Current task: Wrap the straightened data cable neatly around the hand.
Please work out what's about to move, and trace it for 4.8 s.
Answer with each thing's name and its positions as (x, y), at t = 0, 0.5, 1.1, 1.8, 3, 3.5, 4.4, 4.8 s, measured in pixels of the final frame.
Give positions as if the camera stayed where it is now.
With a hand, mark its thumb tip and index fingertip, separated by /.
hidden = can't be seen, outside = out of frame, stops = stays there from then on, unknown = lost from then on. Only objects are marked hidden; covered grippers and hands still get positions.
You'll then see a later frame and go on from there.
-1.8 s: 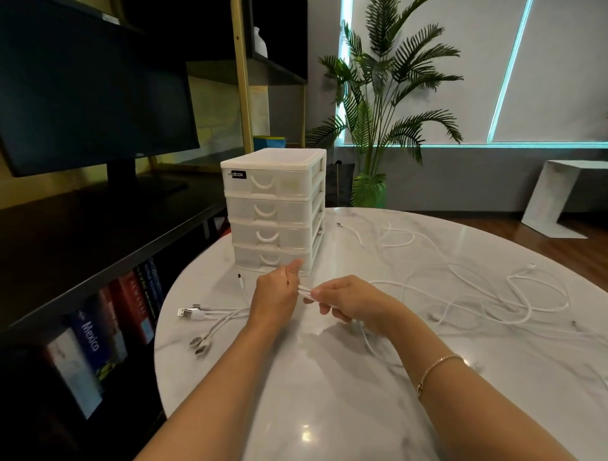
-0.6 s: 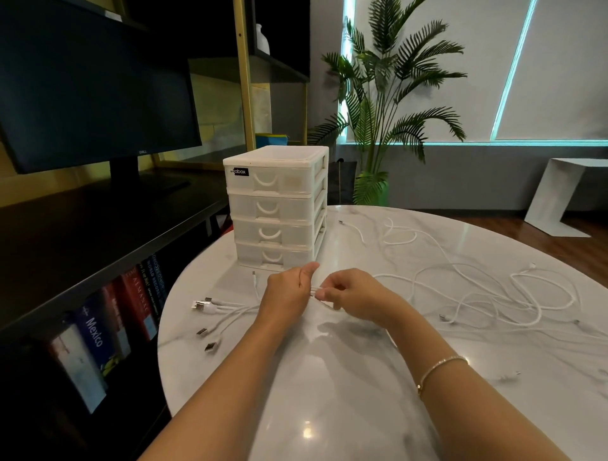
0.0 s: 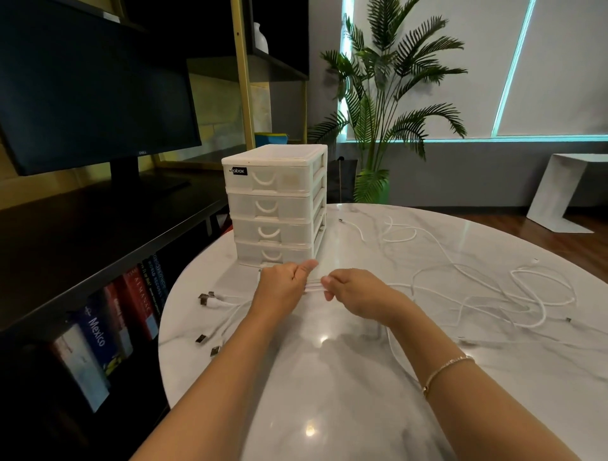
bundle of white data cables: (314, 287) (306, 294) (313, 298) (332, 308) (348, 293) (353, 298) (329, 302) (328, 300)
left hand: (313, 257)/(306, 285) (309, 257)/(295, 290) (263, 286)/(258, 292) (333, 286)/(329, 313) (308, 271)/(305, 290) (319, 273)/(314, 291) (319, 270)/(318, 284) (320, 266)/(315, 283)
right hand: (324, 274)/(325, 297) (309, 290)/(328, 315) (322, 296)/(335, 319) (326, 305)/(335, 325) (425, 289)/(421, 290) (428, 297)/(405, 265) (328, 301)/(327, 314) (335, 299)/(340, 323)

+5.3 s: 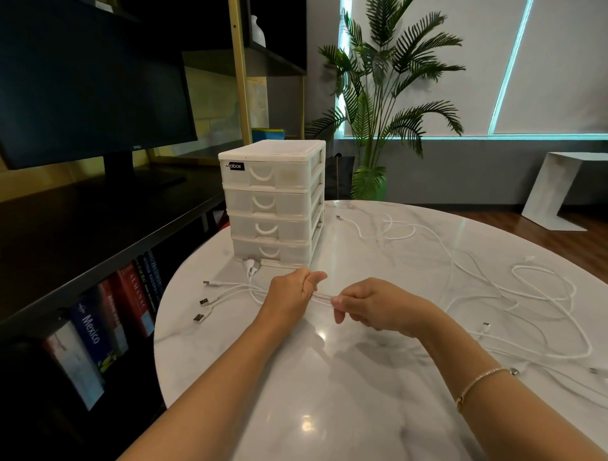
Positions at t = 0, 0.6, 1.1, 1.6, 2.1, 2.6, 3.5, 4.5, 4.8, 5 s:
bundle of white data cables: (323, 298) (320, 301) (340, 297) (332, 294) (335, 295) (359, 309) (362, 291) (340, 291) (348, 292) (357, 293)
left hand: (320, 266)/(314, 281) (313, 264)/(311, 294) (332, 292)/(329, 312) (290, 287)/(285, 304) (286, 271)/(287, 289) (366, 266)/(364, 304) (336, 266)/(326, 293) (340, 262)/(334, 280) (344, 263)/(334, 286) (347, 264)/(336, 293)
right hand: (328, 296)/(334, 322) (326, 305)/(335, 325) (345, 301)/(344, 311) (353, 296)/(363, 315) (357, 293)/(367, 315) (355, 304)/(362, 321) (425, 285)/(424, 297) (341, 285)/(339, 285) (358, 295)/(345, 293) (386, 294)/(379, 302)

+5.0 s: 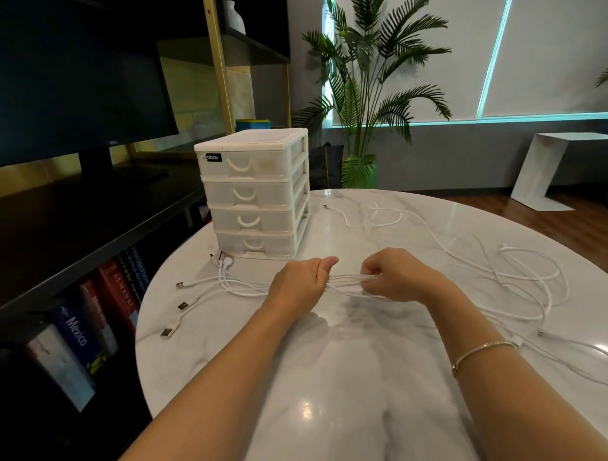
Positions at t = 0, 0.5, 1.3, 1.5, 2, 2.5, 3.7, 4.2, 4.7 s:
bundle of white data cables: (342, 281) (349, 270) (341, 273) (340, 273) (322, 277) (323, 283) (323, 290) (319, 293) (323, 287)
left hand: (331, 254)/(321, 283) (318, 246)/(309, 276) (304, 245)/(294, 277) (308, 245)/(298, 276) (317, 249)/(311, 275) (317, 247)/(305, 275) (325, 257)/(298, 284) (319, 264)/(299, 290) (305, 252)/(281, 281)
right hand: (371, 282)/(363, 290) (441, 251)/(440, 257) (415, 271)/(420, 272) (435, 266)/(433, 262) (320, 283)/(320, 268) (330, 278)/(324, 291) (327, 289)/(340, 308) (329, 292)/(341, 311) (343, 284)/(351, 304)

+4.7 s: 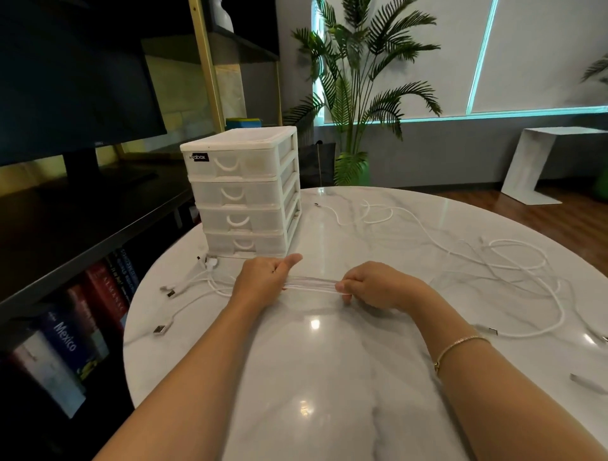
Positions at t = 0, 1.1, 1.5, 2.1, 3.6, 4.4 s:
bundle of white data cables: (313, 285) (332, 286) (342, 282) (346, 272) (340, 281) (335, 276)
left hand: (296, 250)/(272, 280) (324, 246)/(324, 266) (344, 253)/(332, 283) (311, 246)/(300, 278) (335, 253)/(315, 280) (316, 245)/(302, 279)
right hand: (334, 281)/(342, 301) (339, 285)/(351, 304) (343, 282)/(348, 297) (406, 285)/(405, 290) (357, 292)/(356, 288) (439, 231)/(436, 222)

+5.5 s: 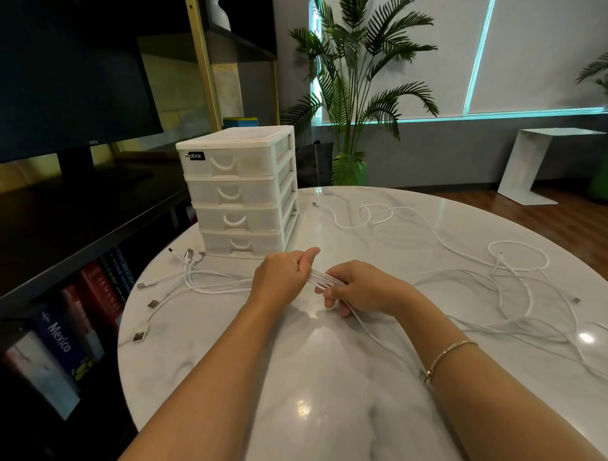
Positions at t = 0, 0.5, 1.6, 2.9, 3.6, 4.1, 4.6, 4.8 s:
bundle of white data cables: (320, 279) (318, 283) (320, 279) (344, 274) (359, 273) (369, 280) (375, 277) (374, 278)
left hand: (314, 245)/(300, 276) (316, 245)/(305, 275) (323, 249)/(305, 276) (335, 245)/(333, 269) (361, 245)/(350, 281) (357, 252)/(345, 281) (355, 251)/(343, 282) (351, 248)/(338, 279)
right hand: (325, 289)/(318, 296) (320, 286)/(321, 305) (326, 269)/(334, 298) (352, 262)/(363, 286) (359, 267)/(372, 285) (387, 290)/(381, 284) (446, 258)/(437, 267) (445, 255)/(426, 251)

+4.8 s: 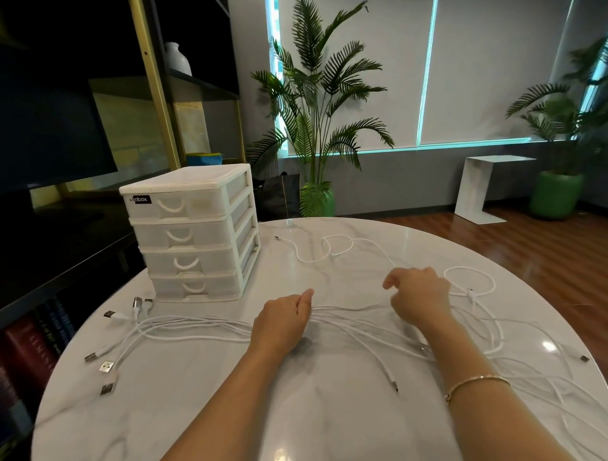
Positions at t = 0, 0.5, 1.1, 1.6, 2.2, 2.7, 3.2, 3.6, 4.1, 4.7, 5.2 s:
bundle of white data cables: (333, 316) (320, 312) (306, 319) (307, 313) (313, 310) (313, 309) (331, 315) (339, 318) (340, 310) (331, 305) (325, 310)
left hand: (308, 285)/(296, 319) (307, 283)/(299, 317) (304, 277)/(295, 314) (301, 272)/(296, 311) (297, 279)/(302, 312) (300, 280)/(293, 303) (327, 285)/(325, 320) (330, 289)/(318, 323) (323, 287)/(307, 323) (309, 276)/(295, 313) (304, 279)/(291, 314)
right hand: (400, 286)/(382, 283) (325, 317)/(318, 309) (305, 312)/(307, 335) (314, 307)/(315, 329) (323, 303)/(323, 325) (324, 301)/(325, 324) (327, 309)/(331, 328) (351, 309)/(337, 329) (351, 279)/(363, 314) (344, 277)/(355, 307) (342, 298)/(344, 310)

